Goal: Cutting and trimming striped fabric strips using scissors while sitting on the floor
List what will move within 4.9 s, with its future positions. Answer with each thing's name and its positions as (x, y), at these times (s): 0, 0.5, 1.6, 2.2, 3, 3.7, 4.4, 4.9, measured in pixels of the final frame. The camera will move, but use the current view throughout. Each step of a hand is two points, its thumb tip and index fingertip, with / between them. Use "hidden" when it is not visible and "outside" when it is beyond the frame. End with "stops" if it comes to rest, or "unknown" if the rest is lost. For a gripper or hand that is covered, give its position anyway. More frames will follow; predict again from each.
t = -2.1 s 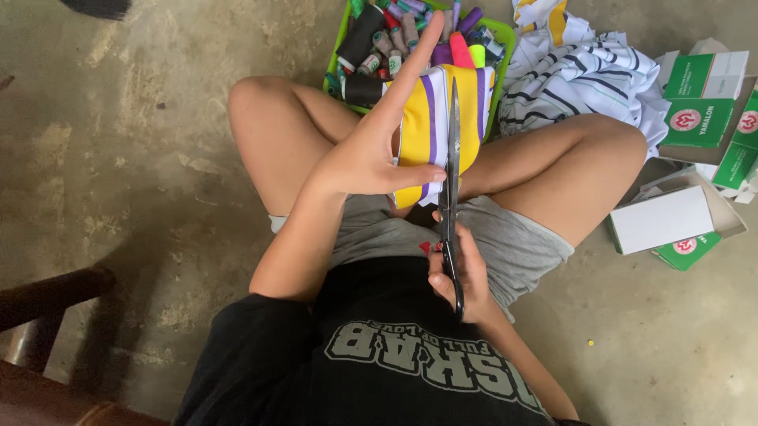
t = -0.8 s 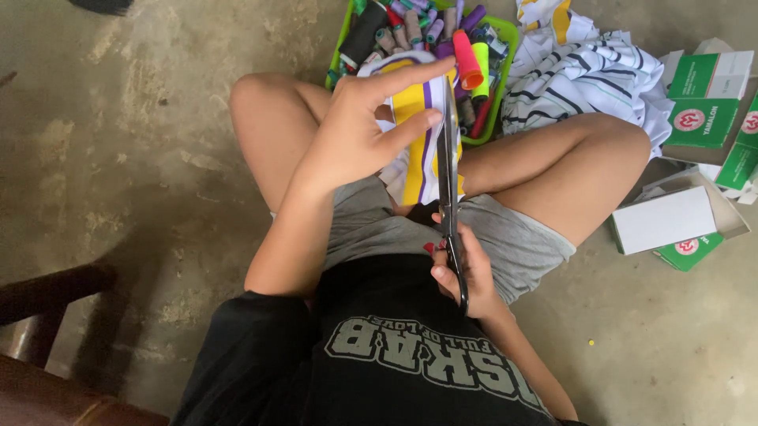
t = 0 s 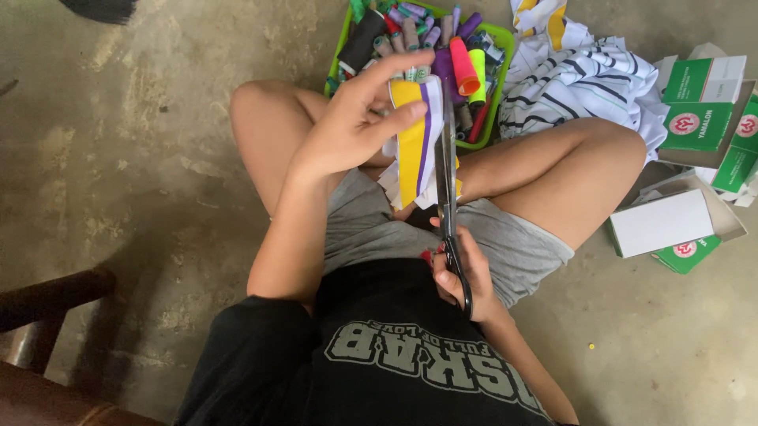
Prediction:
wide yellow, white and purple striped fabric: (420, 142) (432, 136) (446, 122) (447, 122) (442, 118) (447, 117) stops
left hand: (421, 108)/(432, 59) (429, 116)/(440, 51) (460, 141)/(448, 44) (462, 153)/(451, 41) (451, 135)/(454, 37) (458, 151)/(452, 33) (455, 130)/(461, 45) (456, 153)/(459, 40)

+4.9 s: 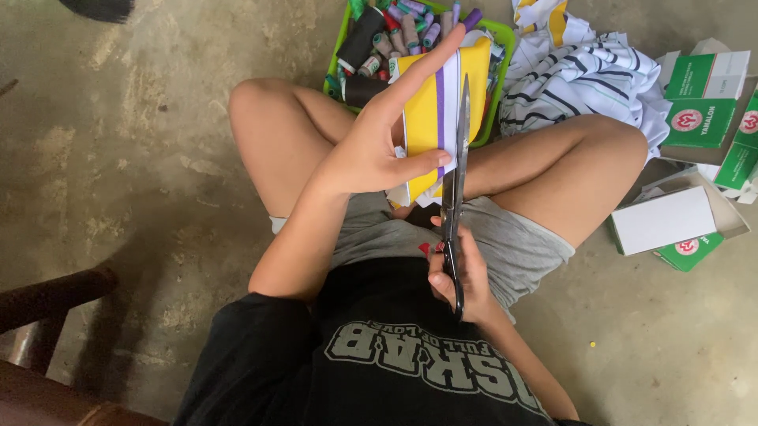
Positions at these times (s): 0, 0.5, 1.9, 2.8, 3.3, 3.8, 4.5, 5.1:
wide yellow, white and purple striped fabric: (445, 118) (444, 120) (446, 122) (444, 123) (442, 127) (443, 131) (438, 143) (458, 139)
left hand: (454, 153)/(455, 38) (456, 156)/(455, 41) (457, 157)/(465, 49) (452, 147)/(468, 58) (452, 157)/(464, 58) (448, 149)/(463, 54) (433, 112)/(434, 90) (438, 127)/(454, 102)

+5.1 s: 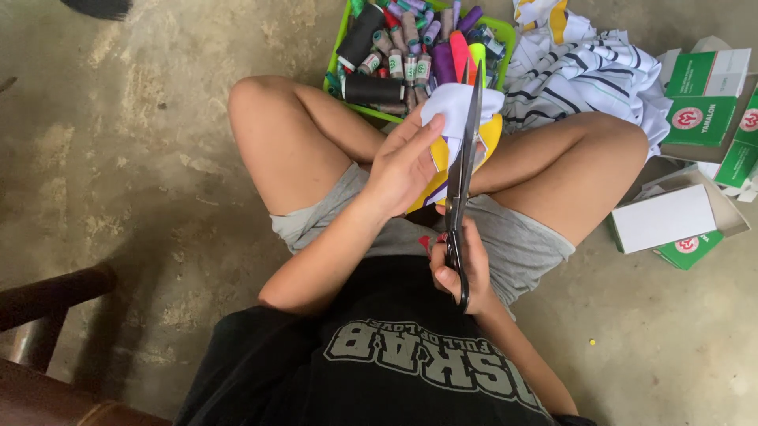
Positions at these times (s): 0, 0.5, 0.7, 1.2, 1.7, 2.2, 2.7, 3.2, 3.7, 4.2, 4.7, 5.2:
black tailor scissors: (457, 196) (458, 193) (456, 190) (456, 193) (457, 193) (462, 190) (499, 191) (500, 209) (508, 206) stops
wide yellow, white and purple striped fabric: (459, 136) (465, 137) (464, 137) (465, 138) (462, 143) (464, 152) (445, 157) stops
narrow yellow, white and purple fabric strip: hidden hidden hidden hidden hidden hidden (400, 192) (406, 237) (450, 225) (392, 151) (539, 247) (439, 227)
left hand: (439, 124)/(455, 99) (443, 130)/(459, 105) (441, 130)/(457, 105) (443, 132)/(460, 108) (443, 138)/(461, 113) (444, 145)/(464, 129) (392, 179)/(387, 169) (418, 231)/(415, 224) (461, 223)/(467, 213) (319, 32)/(301, 1) (455, 251)/(462, 260) (451, 227)/(488, 215)
right hand: (436, 270)/(438, 211) (436, 264)/(440, 214) (434, 260)/(439, 216) (435, 265)/(442, 213) (434, 266)/(442, 206) (436, 258)/(440, 208) (476, 229)/(506, 184) (482, 258)/(500, 228) (430, 265)/(427, 233) (453, 286)/(433, 279) (559, 257)/(562, 227) (456, 257)/(495, 178)

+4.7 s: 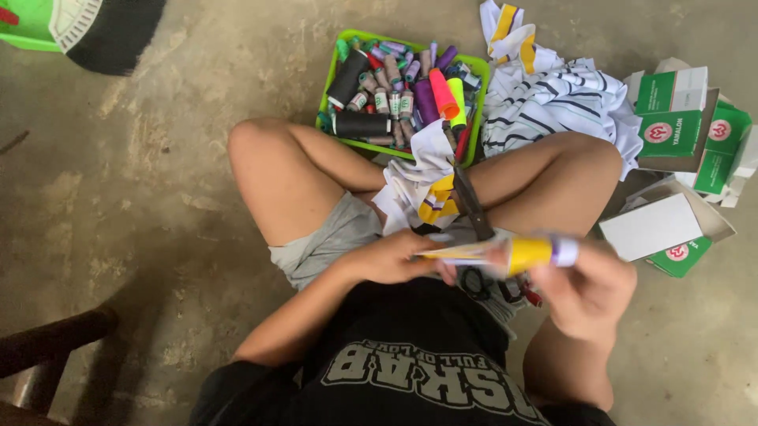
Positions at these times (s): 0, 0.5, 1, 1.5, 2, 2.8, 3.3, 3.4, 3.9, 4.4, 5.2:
black tailor scissors: (477, 220) (477, 220) (477, 220) (477, 220) (476, 205) (470, 209) (464, 213) stops
wide yellow, white and purple striped fabric: (424, 187) (424, 187) (424, 187) (426, 179) (408, 176) (438, 242) (451, 237) (477, 227) (592, 230) (468, 230) (420, 191)
narrow yellow, white and purple fabric strip: (509, 253) (419, 242) (444, 271) (510, 25) stops
left hand: (445, 269)/(453, 277) (439, 245)/(469, 231) (388, 206)/(396, 189) (401, 201)/(403, 173) (363, 163)/(374, 158) (428, 288)/(431, 292) (377, 231)/(380, 218) (381, 230)/(385, 223) (432, 257)/(438, 211) (431, 234)/(433, 252) (400, 65)/(412, 71)
right hand: (537, 265)/(537, 238) (446, 274)/(475, 197) (446, 268)/(449, 268) (457, 202)/(474, 190) (472, 215)/(487, 199) (434, 234)/(456, 168) (520, 260)/(513, 231) (579, 245)/(567, 226) (538, 272)/(524, 241) (499, 187)/(432, 195) (453, 349)/(419, 314)

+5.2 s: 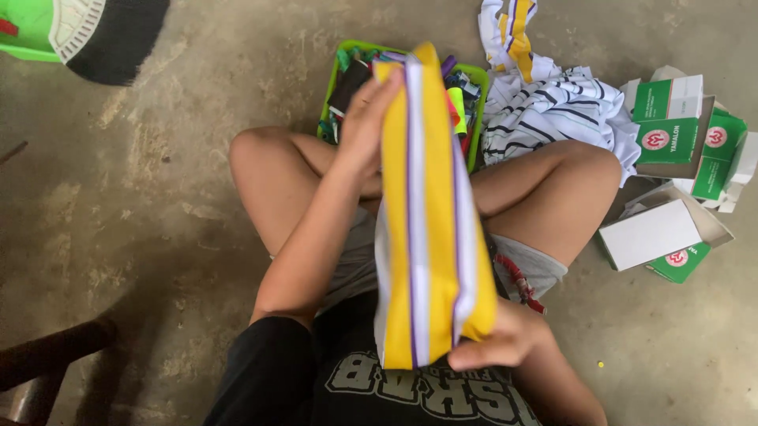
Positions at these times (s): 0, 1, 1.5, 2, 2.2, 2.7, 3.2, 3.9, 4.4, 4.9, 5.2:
wide yellow, white and purple striped fabric: (429, 213) (555, 222) (531, 190) (479, 275) (461, 223) (401, 288) (419, 155) (415, 177) (431, 119) (460, 68) (427, 140)
left hand: (399, 76)/(412, 81) (399, 302)/(375, 298) (329, 244)/(337, 246) (255, 269)/(270, 269) (245, 266)/(263, 260) (312, 324)/(303, 327) (362, 175)/(374, 172) (417, 237)/(415, 245) (398, 107)/(396, 106) (410, 18)/(419, 20) (417, 184)/(419, 180)
right hand: (455, 359)/(421, 324) (649, 199)/(730, 170) (742, 165)/(730, 110) (674, 263)/(692, 209) (679, 227)/(689, 170) (474, 298)/(470, 303) (506, 58)/(520, 49) (426, 256)/(425, 259) (457, 144)/(454, 144) unknown

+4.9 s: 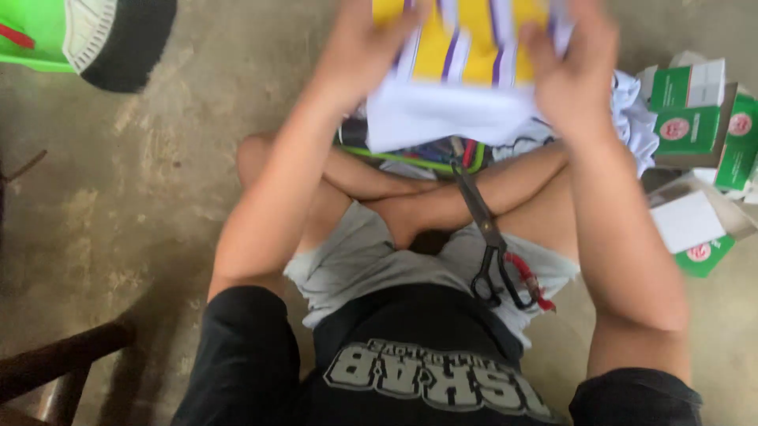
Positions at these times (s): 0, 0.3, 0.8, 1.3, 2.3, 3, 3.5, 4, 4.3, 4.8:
black tailor scissors: (489, 232) (489, 232) (489, 252) (484, 232) (473, 204) (493, 189) (471, 200) (472, 203) (467, 208) (447, 214)
wide yellow, white and purple striped fabric: (459, 65) (429, 139) (424, 138) (421, 133) (417, 132) (416, 128) (418, 129) (419, 130) (417, 128) (416, 116)
left hand: (406, 17)/(416, 17) (421, 184)/(423, 180) (427, 203)/(426, 192) (424, 205)/(417, 183) (418, 204)/(422, 185) (422, 225)/(421, 216) (423, 212)/(421, 217) (415, 217)/(378, 166) (420, 217)/(428, 193) (423, 204)/(437, 186)

